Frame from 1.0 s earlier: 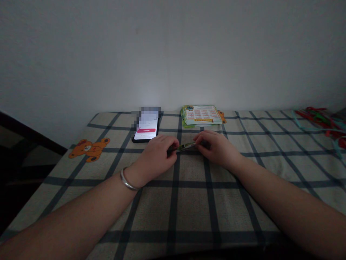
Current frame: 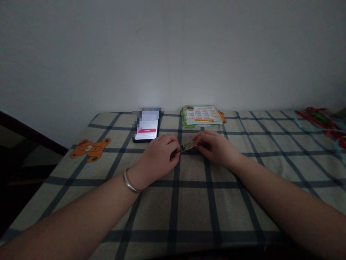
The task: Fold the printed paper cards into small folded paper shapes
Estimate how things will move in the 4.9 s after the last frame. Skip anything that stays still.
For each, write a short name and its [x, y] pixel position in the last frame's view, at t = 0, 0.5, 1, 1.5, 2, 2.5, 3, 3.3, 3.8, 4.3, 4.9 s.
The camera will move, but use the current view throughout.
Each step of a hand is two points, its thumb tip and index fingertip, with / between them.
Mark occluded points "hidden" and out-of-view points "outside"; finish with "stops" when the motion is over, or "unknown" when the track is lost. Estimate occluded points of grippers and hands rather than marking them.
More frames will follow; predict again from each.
left hand: [176, 153]/[178, 153] [176, 151]/[178, 152] [177, 151]/[181, 147] [176, 151]/[178, 150] [177, 151]/[178, 148] [176, 149]/[177, 149] [177, 150]/[178, 152] [178, 150]/[178, 152] [177, 151]/[177, 152] [177, 152]/[178, 152] [177, 149]/[177, 146]
right hand: [199, 147]/[197, 149] [199, 148]/[197, 148] [199, 147]/[196, 147] [199, 149]/[194, 149] [198, 150]/[192, 151] [197, 150]/[192, 151] [198, 150]/[193, 151] [206, 149]/[200, 148] [203, 150]/[199, 150] [201, 150]/[197, 151] [200, 147]/[199, 145]

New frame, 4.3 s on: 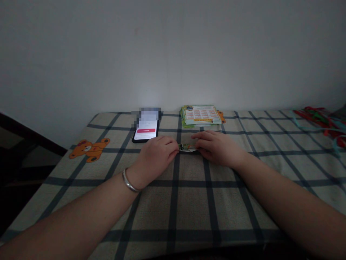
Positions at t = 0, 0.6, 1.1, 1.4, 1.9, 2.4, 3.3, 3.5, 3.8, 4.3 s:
small folded printed paper: [188, 147] [188, 145] [186, 142] [185, 142] [185, 142] [186, 141] [188, 143] [187, 142] [185, 143] [184, 139]
left hand: [177, 151]/[177, 152] [176, 148]/[176, 146] [176, 147]/[176, 148] [178, 148]/[177, 149] [178, 150]/[177, 149] [178, 149]/[181, 148] [180, 148]/[188, 147] [180, 144]/[185, 137] [180, 144]/[183, 138] [175, 137]/[181, 131]
right hand: [200, 150]/[196, 150] [200, 147]/[198, 145] [200, 145]/[197, 144] [197, 144]/[195, 145] [194, 146]/[193, 146] [195, 144]/[196, 147] [195, 145]/[194, 146] stops

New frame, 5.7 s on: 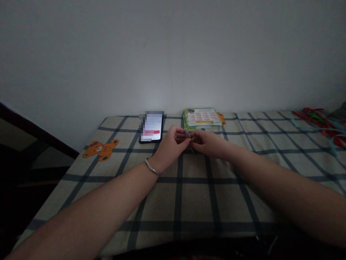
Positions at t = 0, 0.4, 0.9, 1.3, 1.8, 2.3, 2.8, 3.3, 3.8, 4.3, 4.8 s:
left hand: [190, 140]/[185, 134] [188, 139]/[187, 133] [190, 144]/[191, 132] [188, 142]/[192, 134] [190, 145]/[193, 135] [186, 141]/[193, 136] [188, 140]/[192, 139] [187, 142]/[192, 137] [186, 143]/[192, 137] [186, 144]/[192, 140] [187, 147]/[188, 145]
right hand: [193, 145]/[190, 143] [192, 144]/[190, 141] [194, 144]/[197, 144] [198, 144]/[199, 144] [197, 143]/[199, 144] [197, 145]/[197, 143] [195, 142]/[196, 141] [198, 143]/[199, 144] [198, 143]/[198, 143] [199, 145]/[198, 146] [199, 146]/[196, 145]

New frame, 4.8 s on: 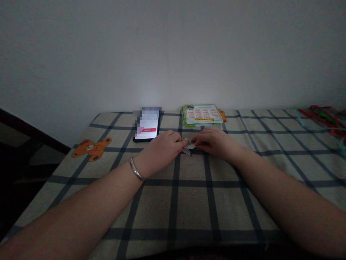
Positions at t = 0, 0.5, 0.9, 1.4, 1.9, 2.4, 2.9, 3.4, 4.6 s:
left hand: [184, 148]/[186, 144] [187, 150]/[190, 145] [187, 151]/[191, 147] [188, 153]/[190, 153] [189, 154]/[190, 153] [185, 147]/[186, 140] [181, 144]/[184, 142] [180, 144]/[183, 144] [180, 148]/[184, 147]
right hand: [197, 147]/[194, 146] [197, 148]/[195, 148] [197, 147]/[192, 147] [198, 146]/[193, 146] [197, 146]/[193, 147] [197, 146]/[195, 145] [198, 145]/[194, 139] [195, 147]/[192, 148] [192, 152]/[191, 157]

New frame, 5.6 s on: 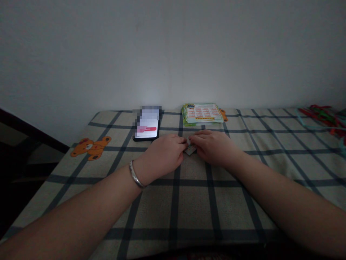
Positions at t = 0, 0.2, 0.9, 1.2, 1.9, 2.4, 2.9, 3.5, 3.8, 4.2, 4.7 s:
left hand: [182, 152]/[188, 149] [182, 153]/[189, 148] [179, 154]/[186, 149] [179, 155]/[188, 148] [181, 159]/[187, 147] [179, 159]/[186, 151] [175, 160]/[183, 153] [176, 158]/[183, 154] [174, 158]/[184, 154] [175, 158]/[186, 156] [179, 154]/[184, 153]
right hand: [196, 147]/[191, 144] [196, 146]/[188, 142] [194, 145]/[187, 140] [193, 147]/[188, 141] [201, 151]/[196, 148] [202, 151]/[202, 151] [203, 150]/[204, 151] [193, 151]/[195, 152] [193, 152]/[194, 152] [195, 152]/[195, 153] [198, 150]/[194, 151]

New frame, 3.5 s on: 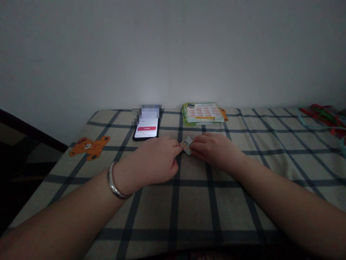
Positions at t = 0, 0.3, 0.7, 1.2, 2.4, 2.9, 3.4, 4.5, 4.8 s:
small folded printed paper: [187, 145] [187, 145] [187, 145] [188, 145] [189, 145] [189, 145] [190, 148] [192, 151] [193, 151]
left hand: [176, 158]/[183, 154] [174, 158]/[184, 155] [175, 158]/[186, 156] [179, 154]/[184, 153] [184, 150]/[184, 149] [182, 149]/[180, 149] [186, 152]/[184, 152] stops

